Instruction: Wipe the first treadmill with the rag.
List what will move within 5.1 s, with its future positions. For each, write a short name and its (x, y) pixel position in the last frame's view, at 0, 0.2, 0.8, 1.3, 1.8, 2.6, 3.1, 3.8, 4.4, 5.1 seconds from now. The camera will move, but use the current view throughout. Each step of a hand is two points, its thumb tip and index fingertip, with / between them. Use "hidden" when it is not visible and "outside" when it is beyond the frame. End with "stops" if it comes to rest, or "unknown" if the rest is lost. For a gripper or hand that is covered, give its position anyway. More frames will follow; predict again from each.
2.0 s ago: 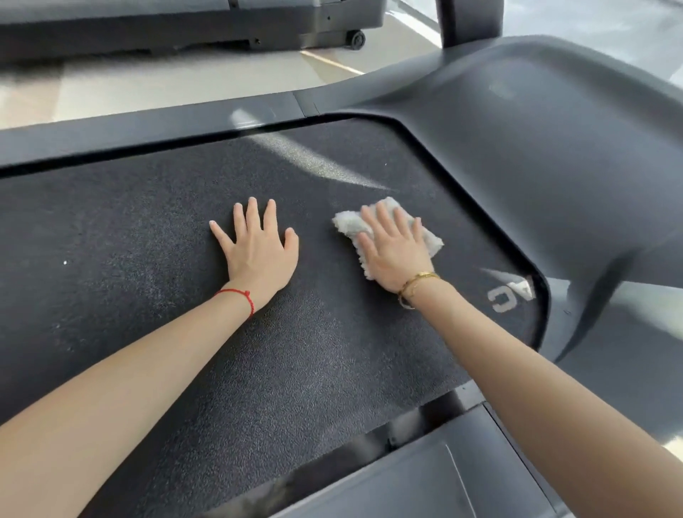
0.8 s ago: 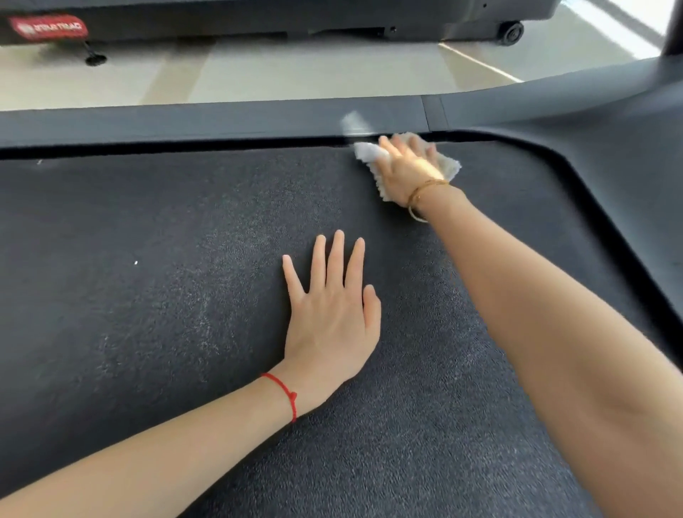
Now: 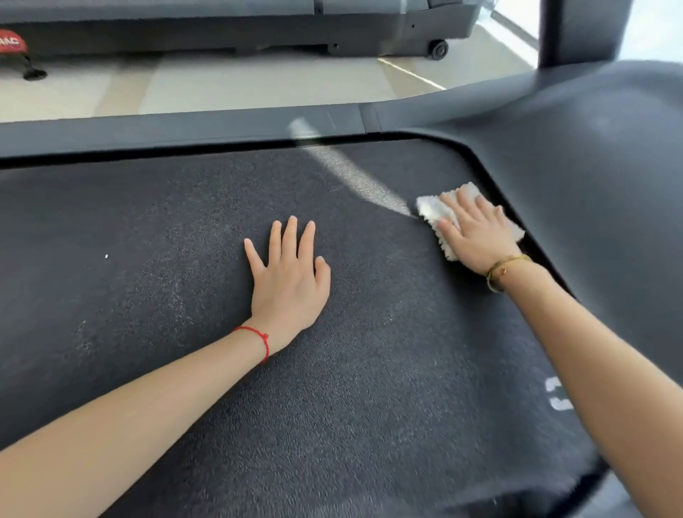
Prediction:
white rag: (465, 220) (447, 292) (383, 428) (532, 399) (534, 368) (414, 175) (369, 166) (460, 316) (449, 397) (435, 413)
left hand: (317, 257)/(307, 222) (316, 258)/(307, 223) (312, 289)/(307, 249) (309, 305)/(305, 265) (309, 307)/(305, 265) (307, 303)/(304, 258) (309, 305)/(307, 260) (309, 307)/(308, 263) stops
right hand: (443, 220)/(443, 196) (421, 299)/(420, 261) (351, 440)/(351, 378) (500, 389)/(511, 345) (504, 359)/(510, 320) (391, 170)/(398, 153) (350, 165)/(348, 148) (442, 320)/(434, 281) (422, 407)/(423, 349) (410, 423)/(407, 364)

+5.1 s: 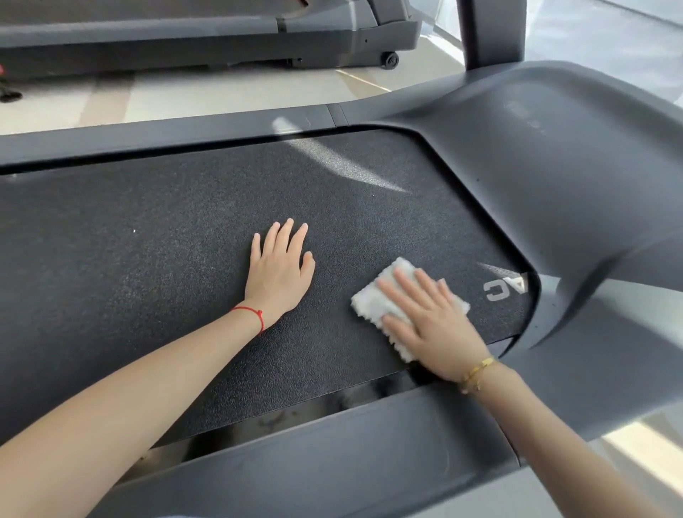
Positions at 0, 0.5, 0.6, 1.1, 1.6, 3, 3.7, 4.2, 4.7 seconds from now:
white rag: (406, 307) (379, 295) (387, 267) (381, 164) (308, 170) (188, 331) (183, 372) (147, 377) (146, 372)
left hand: (306, 253)/(300, 224) (305, 253)/(300, 224) (306, 252)/(300, 223) (306, 245)/(300, 216) (306, 248)/(302, 217) (105, 323)/(100, 284) (91, 332)/(88, 290) stops
right hand: (389, 316)/(383, 277) (362, 302)/(349, 269) (370, 271)/(361, 241) (362, 160)/(365, 146) (288, 171)/(283, 155) (169, 349)/(148, 317) (169, 388)/(163, 343) (120, 396)/(121, 353) (120, 394)/(115, 351)

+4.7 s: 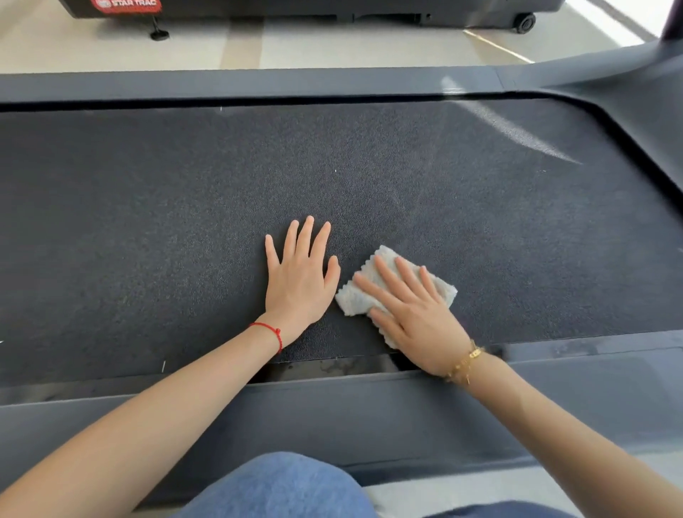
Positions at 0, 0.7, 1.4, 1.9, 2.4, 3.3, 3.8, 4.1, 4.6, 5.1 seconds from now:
white rag: (393, 295) (417, 291) (429, 277) (327, 301) (291, 242) (273, 173) (220, 260) (281, 253) (166, 321) (204, 309)
left hand: (330, 257)/(323, 223) (331, 257)/(322, 223) (324, 263)/(319, 228) (233, 287)/(228, 252) (201, 259)/(195, 225) (191, 230)/(188, 196) (169, 247)/(170, 209) (167, 248)/(167, 211) stops
right hand: (375, 308)/(361, 274) (405, 304)/(388, 268) (413, 288)/(403, 250) (310, 321)/(291, 290) (270, 256)/(257, 231) (255, 177)/(253, 157) (201, 275)/(198, 241) (260, 255)/(265, 228) (147, 341)/(150, 294) (178, 316)/(184, 277)

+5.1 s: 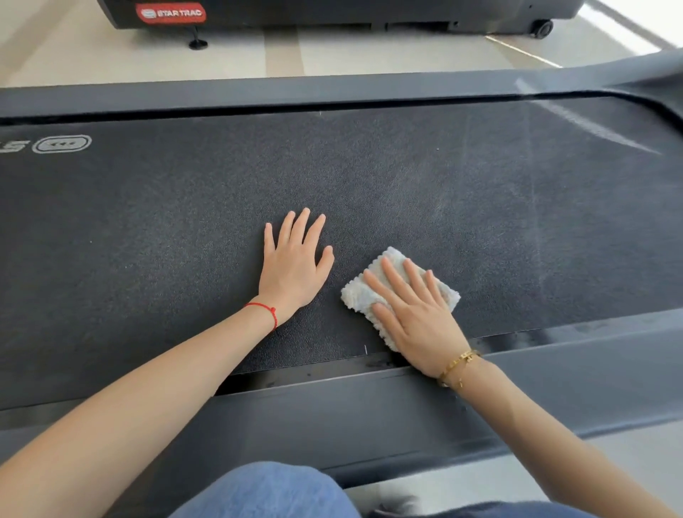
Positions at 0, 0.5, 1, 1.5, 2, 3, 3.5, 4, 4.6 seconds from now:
white rag: (397, 296) (420, 247) (414, 225) (278, 300) (245, 181) (82, 189) (164, 174) (74, 286) (98, 245)
left hand: (325, 246)/(318, 214) (325, 245)/(318, 215) (316, 249)/(309, 217) (208, 285)/(197, 249) (129, 259)/(117, 226) (39, 259)/(34, 223) (36, 259)/(34, 224) (25, 260)/(28, 225) outside
right hand: (378, 304)/(366, 269) (398, 248)/(393, 221) (397, 228)/(393, 201) (262, 325)/(242, 288) (222, 181)/(222, 163) (51, 193)/(52, 170) (140, 178)/(146, 154) (53, 306)/(51, 264) (62, 247)/(70, 220)

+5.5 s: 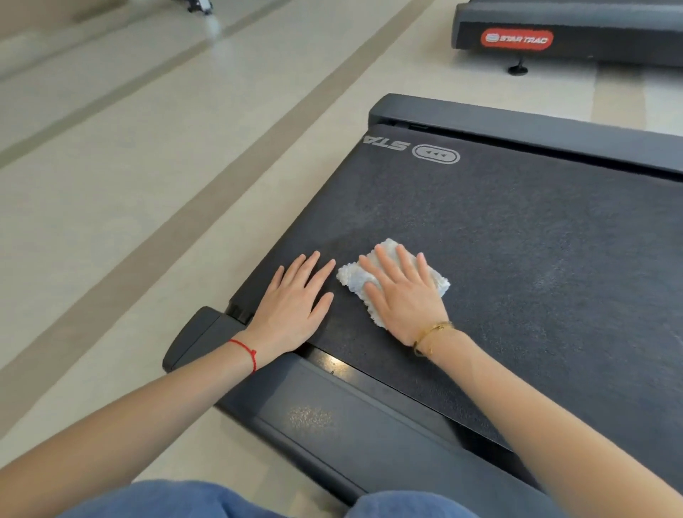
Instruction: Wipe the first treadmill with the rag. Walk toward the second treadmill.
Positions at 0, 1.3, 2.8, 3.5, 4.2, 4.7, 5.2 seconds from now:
white rag: (391, 281) (357, 305) hidden hidden hidden hidden outside
left hand: (327, 291)/(330, 257) (310, 292)/(310, 261) unknown
right hand: (370, 281)/(364, 251) (359, 302)/(380, 289) unknown

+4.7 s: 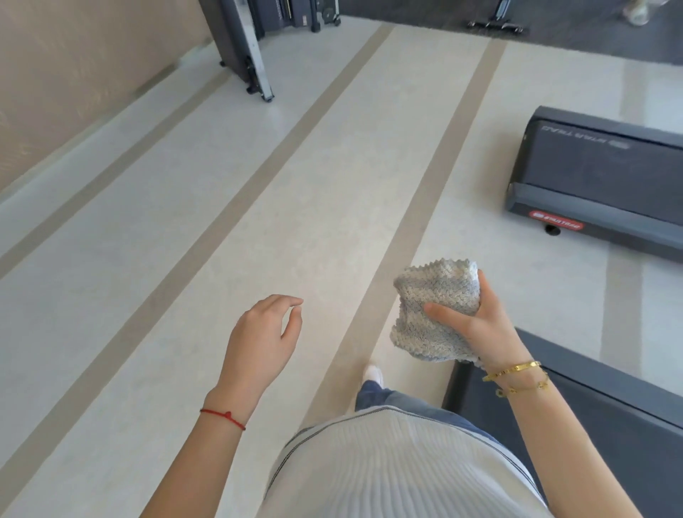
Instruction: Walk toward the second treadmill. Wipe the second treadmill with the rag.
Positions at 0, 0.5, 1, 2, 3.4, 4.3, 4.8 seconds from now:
white rag: (437, 310) (486, 177) (560, 92) outside (576, 156) (572, 150) (565, 146)
left hand: (292, 311)/(300, 305) (375, 163)/(379, 164) (478, 64)/(481, 69) (655, 30)/(653, 37) (552, 158)/(551, 154) (547, 163)/(545, 156) (547, 163)/(545, 156)
right hand: (426, 308)/(441, 278) (480, 172)/(495, 157) (556, 85)/(574, 80) outside (578, 153)/(580, 151) (564, 153)/(563, 148) (558, 149)/(557, 144)

